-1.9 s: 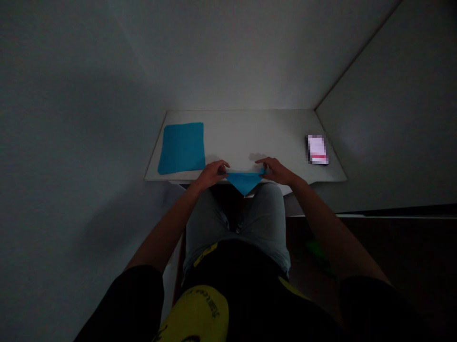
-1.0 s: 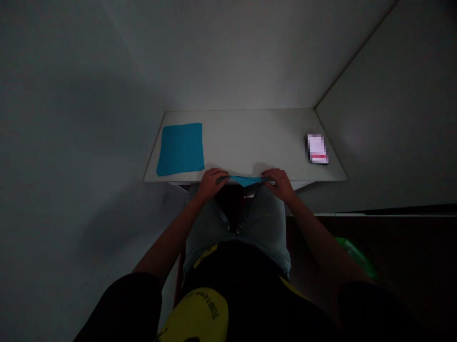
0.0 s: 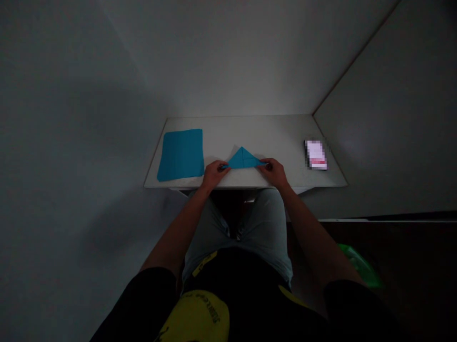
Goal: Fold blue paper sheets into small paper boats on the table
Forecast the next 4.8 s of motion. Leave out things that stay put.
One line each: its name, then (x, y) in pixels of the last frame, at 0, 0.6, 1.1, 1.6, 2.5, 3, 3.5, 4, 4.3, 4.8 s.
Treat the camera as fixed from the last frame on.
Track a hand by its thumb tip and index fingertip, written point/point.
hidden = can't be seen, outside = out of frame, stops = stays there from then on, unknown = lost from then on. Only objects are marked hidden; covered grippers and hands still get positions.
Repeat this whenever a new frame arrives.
blue folded paper boat: (242, 160) (243, 164) (244, 158) (237, 162) (239, 173) (238, 175) (239, 182) (241, 166) (245, 168) (242, 161)
left hand: (229, 168)/(227, 165) (229, 168)/(227, 168) (232, 175)/(232, 157) (234, 173)/(228, 155) (230, 177)/(232, 174) (231, 169)/(231, 163) (228, 190)/(235, 180) (231, 163)/(232, 160) (236, 172)/(237, 170) (238, 168)/(235, 168)
right hand: (258, 166)/(260, 161) (257, 162)/(260, 162) (247, 154)/(253, 144) (238, 157)/(238, 148) (249, 176)/(249, 173) (249, 169)/(247, 164) (247, 195)/(242, 179) (251, 164)/(251, 162) (254, 162)/(252, 163) (239, 165)/(242, 155)

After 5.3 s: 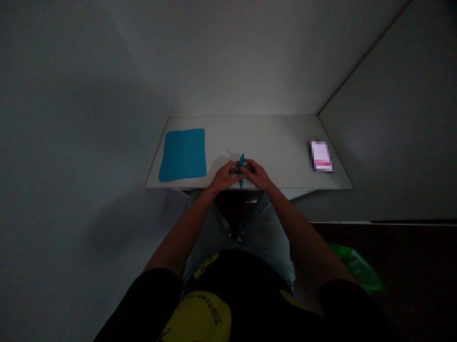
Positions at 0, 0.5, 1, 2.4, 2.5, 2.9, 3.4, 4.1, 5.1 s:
blue folded paper boat: (242, 166) (238, 167) (239, 165) (241, 163) (241, 163) (240, 163) (240, 166) (307, 124) (310, 126)
left hand: (244, 176)/(240, 167) (235, 171)/(236, 158) (236, 168)/(235, 164) (236, 164)/(231, 162) (235, 163)/(230, 165) (223, 154)/(225, 166) (219, 156)/(226, 161) (228, 161)/(231, 166) (192, 178)/(189, 169)
right hand: (240, 169)/(239, 161) (243, 167)/(242, 156) (245, 166)/(244, 165) (248, 164)/(256, 164) (247, 164)/(254, 165) (256, 160)/(253, 159) (255, 177)/(251, 177) (301, 135)/(299, 135) (246, 167)/(245, 162)

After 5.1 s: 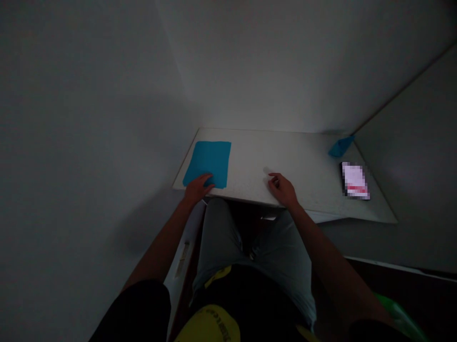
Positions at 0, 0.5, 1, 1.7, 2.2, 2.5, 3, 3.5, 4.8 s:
blue paper sheet: (208, 163) (210, 165) (230, 165) (272, 181) (269, 181) (267, 180) (270, 189) (270, 188) (269, 183)
left hand: (213, 185)/(212, 176) (210, 183)/(213, 175) (230, 181)/(239, 178) (250, 206)/(248, 186) (251, 182)/(245, 169) (268, 189)/(267, 176) (252, 204)/(258, 186) (252, 191)/(255, 187) (260, 193)/(261, 184)
right hand: (268, 182)/(268, 176) (269, 183)/(267, 178) (266, 185)/(269, 169) (288, 198)/(282, 194) (283, 186)/(294, 168) (272, 187)/(268, 178) (280, 213)/(279, 188) (284, 196)/(280, 189) (258, 195)/(259, 182)

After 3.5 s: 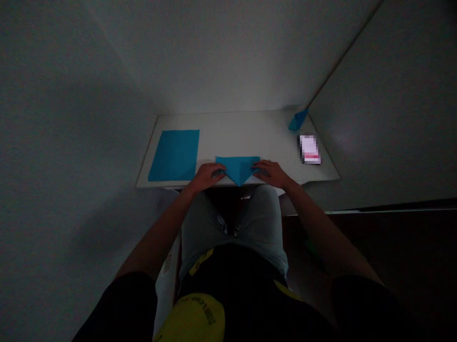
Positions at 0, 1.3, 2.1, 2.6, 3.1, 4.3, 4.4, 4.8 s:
left hand: (224, 175)/(227, 170) (232, 176)/(232, 166) (226, 183)/(230, 177) (226, 182)/(227, 177) (223, 173)/(223, 172) (236, 174)/(237, 171) stops
right hand: (254, 174)/(249, 168) (230, 177)/(230, 165) (246, 181)/(245, 169) (248, 178)/(245, 172) (250, 175)/(247, 170) (251, 173)/(250, 172) (251, 171)/(250, 170) (251, 172)/(244, 165)

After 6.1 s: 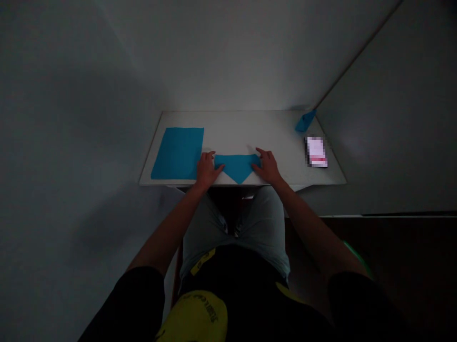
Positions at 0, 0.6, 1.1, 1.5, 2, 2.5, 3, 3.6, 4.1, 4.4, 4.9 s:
blue paper sheet: (238, 167) (239, 179) (239, 180) (240, 179) (240, 179) (239, 185) (242, 160) (240, 159) (239, 161) (239, 160) (235, 166)
left hand: (222, 165)/(217, 153) (220, 187)/(226, 176) (222, 179)/(225, 171) (221, 179)/(220, 168) (223, 180)/(224, 170) (224, 186)/(226, 180) (222, 167)/(222, 164) (227, 167)/(223, 163) (225, 163)/(220, 165) (227, 164)/(222, 168) (229, 173)/(226, 160)
right hand: (253, 164)/(254, 150) (257, 187)/(250, 174) (256, 180)/(253, 173) (254, 176)/(251, 165) (255, 176)/(252, 166) (255, 187)/(252, 179) (260, 165)/(261, 163) (253, 165)/(254, 159) (252, 166)/(254, 159) (251, 164)/(253, 161) (244, 173)/(239, 168)

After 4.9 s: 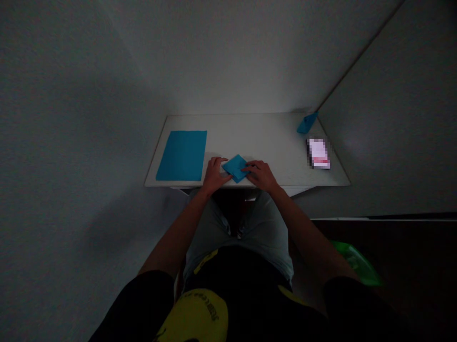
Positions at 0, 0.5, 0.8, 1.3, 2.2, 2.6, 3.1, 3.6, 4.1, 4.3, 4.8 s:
blue paper sheet: (237, 168) (241, 173) (241, 174) (243, 177) (243, 162) stops
left hand: (231, 174)/(228, 162) (232, 170)/(232, 163) (235, 174)/(240, 167) (235, 178)/(238, 175) (238, 171)/(237, 165) (244, 177)/(242, 166) (242, 177)/(243, 167) (241, 175)/(241, 166) (233, 170)/(237, 166) (237, 170)/(234, 166) (236, 161)/(236, 166)
right hand: (246, 175)/(241, 170) (250, 169)/(247, 162) (248, 174)/(241, 168) (252, 179)/(247, 177) (244, 168)/(249, 162) (240, 170)/(242, 161) (242, 169)/(243, 161) (243, 173)/(244, 158) (250, 166)/(246, 166) (245, 168)/(248, 162) (249, 162)/(248, 166)

